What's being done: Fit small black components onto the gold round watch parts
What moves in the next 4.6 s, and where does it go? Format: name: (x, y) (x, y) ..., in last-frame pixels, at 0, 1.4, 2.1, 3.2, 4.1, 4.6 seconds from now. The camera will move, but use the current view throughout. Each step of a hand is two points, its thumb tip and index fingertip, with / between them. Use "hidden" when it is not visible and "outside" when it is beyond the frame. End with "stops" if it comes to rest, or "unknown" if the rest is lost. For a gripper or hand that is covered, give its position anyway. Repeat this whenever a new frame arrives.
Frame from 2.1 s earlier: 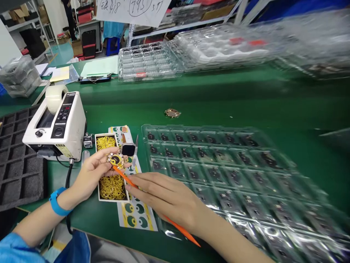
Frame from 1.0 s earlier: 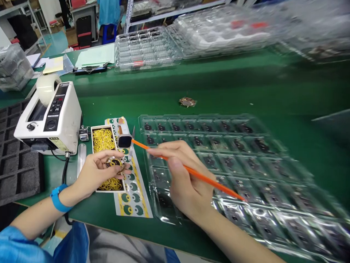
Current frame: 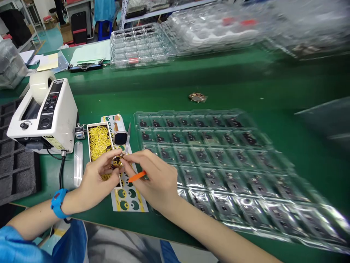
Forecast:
orange plastic stick tool: (138, 176) (210, 216) (140, 159) (145, 157) (143, 160) (133, 176)
gold round watch case: (116, 161) (107, 154) (110, 154) (120, 160) (115, 155) (107, 153)
small black component: hidden (183, 201) (117, 159) (121, 161) (116, 154) hidden
left hand: (119, 169)/(124, 152) (110, 147)/(110, 144) (121, 166)/(117, 166) (120, 168)/(126, 150) (121, 156)/(115, 155) (111, 152)/(105, 150)
right hand: (125, 159)/(123, 162) (197, 200)/(183, 199) (121, 160)/(115, 160) (126, 156)/(128, 165) (123, 156)/(126, 159) (116, 164)/(114, 170)

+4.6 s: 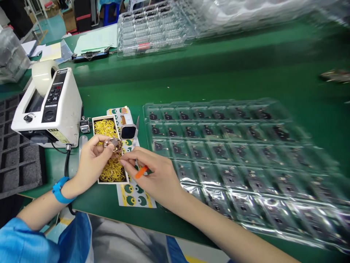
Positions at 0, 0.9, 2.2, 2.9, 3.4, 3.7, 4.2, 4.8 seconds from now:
orange plastic stick tool: (142, 172) (144, 173) (173, 172) (150, 171) (150, 159) (162, 166) (154, 158) (141, 150)
gold round watch case: (114, 147) (124, 161) (123, 161) (119, 159) (123, 162) (128, 147) (123, 152) (123, 157)
left hand: (117, 146)/(111, 143) (130, 160)/(120, 155) (125, 159)/(117, 155) (134, 161)/(126, 155) (116, 160)/(130, 151) (78, 156)/(84, 148) (49, 141)/(51, 148) (122, 158)/(117, 169)
right hand: (123, 159)/(121, 165) (132, 156)/(125, 158) (140, 154)/(137, 154) (129, 159)/(138, 174) (124, 154)/(133, 174) (130, 155)/(131, 161) (132, 154)/(131, 163) (132, 153)/(131, 164)

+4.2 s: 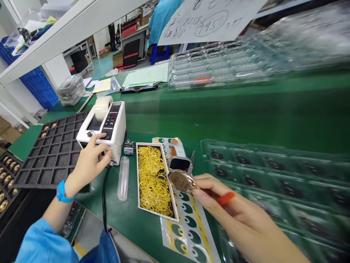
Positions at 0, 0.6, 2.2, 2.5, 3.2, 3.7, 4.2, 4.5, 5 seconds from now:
orange plastic stick tool: (226, 198) (207, 185) hidden hidden hidden (273, 210) (300, 115) (339, 112) (312, 124)
gold round watch case: (181, 181) (179, 186) (53, 147) (43, 138) hidden hidden hidden hidden hidden
gold round watch case: hidden hidden hidden hidden (112, 156) (162, 168) (153, 166) (156, 170) (157, 168)
gold round watch case: hidden hidden hidden hidden (250, 126) (250, 126) (284, 122) (305, 122) (253, 128)
left hand: (106, 151)/(106, 157) (178, 187)/(170, 197) (58, 141)/(61, 142) (45, 133)/(43, 132) (106, 148)/(109, 140) (163, 165)/(162, 160) (156, 161)/(153, 158) (158, 164)/(156, 162) (162, 165)/(157, 161)

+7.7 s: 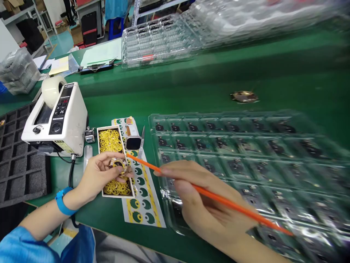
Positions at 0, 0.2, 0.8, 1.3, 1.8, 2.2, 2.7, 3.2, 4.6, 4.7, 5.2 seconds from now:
orange plastic stick tool: (208, 194) (218, 192) (142, 174) (160, 178) (282, 217) (248, 234) (151, 179) (173, 211) (158, 177) (156, 177) (151, 175)
gold round watch case: (119, 167) (119, 172) (126, 172) (116, 159) (103, 147) (112, 154) (123, 169) (126, 178) (129, 172) stops
small black component: hidden hidden hidden hidden (261, 240) (241, 224) (133, 186) (133, 184) (133, 173) (132, 173) hidden
left hand: (127, 168)/(125, 158) (128, 173)/(124, 165) (129, 183)/(135, 158) (120, 168)/(119, 149) (111, 153)/(102, 137) (119, 160)/(113, 141) (140, 191)/(134, 188) (134, 177)/(133, 182) (132, 180)/(137, 164) (132, 177)/(137, 164) (130, 175)/(137, 173)
right hand: (172, 179)/(156, 178) (182, 179)/(160, 186) (138, 168)/(134, 171) (138, 176)/(145, 188) (265, 201)/(248, 208) (259, 222)/(236, 224) (136, 174)/(133, 181) (151, 187)/(134, 188) (140, 172)/(140, 180) (140, 172)/(140, 180) (138, 170)/(143, 180)

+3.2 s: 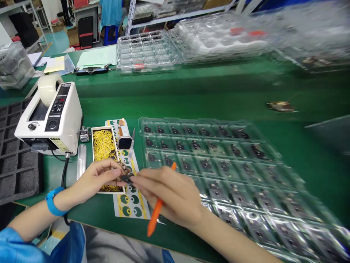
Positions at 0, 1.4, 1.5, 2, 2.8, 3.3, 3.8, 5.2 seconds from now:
orange plastic stick tool: (160, 201) (148, 172) (146, 172) (142, 170) (147, 191) (145, 191) (146, 195) (155, 195)
gold round watch case: (120, 174) (122, 168) (122, 168) (124, 167) (124, 172) (120, 172) (121, 173) (119, 177)
small black component: (127, 178) (126, 170) (125, 170) hidden hidden hidden hidden hidden
left hand: (127, 172)/(126, 177) (124, 176)/(129, 161) (125, 174)/(129, 161) (123, 172)/(129, 170) (134, 175)/(129, 165) (126, 175)/(127, 166) (124, 177)/(128, 168) (131, 182)/(119, 180)
right hand: (142, 181)/(127, 182) (132, 169)/(132, 176) (132, 168)/(132, 175) (130, 167)/(135, 175) (133, 171)/(129, 171) (131, 172)/(128, 171) (131, 176)/(129, 173) (129, 177)/(139, 193)

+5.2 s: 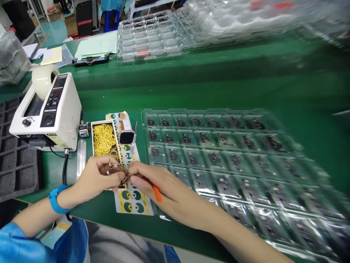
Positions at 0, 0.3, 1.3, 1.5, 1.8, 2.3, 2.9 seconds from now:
orange plastic stick tool: (157, 193) (160, 181) (160, 174) (160, 172) (161, 170) (159, 172) (159, 166)
gold round watch case: (119, 174) (121, 171) (125, 171) (127, 170) (128, 170) (131, 175) (131, 169)
left hand: (131, 178)/(119, 176) (133, 172)/(122, 176) (33, 146)/(39, 154) (42, 146)/(43, 154) (87, 157)/(83, 172) (130, 178)/(120, 192) (113, 160)/(101, 172)
right hand: (129, 174)/(140, 190) (133, 165)/(143, 190) unknown

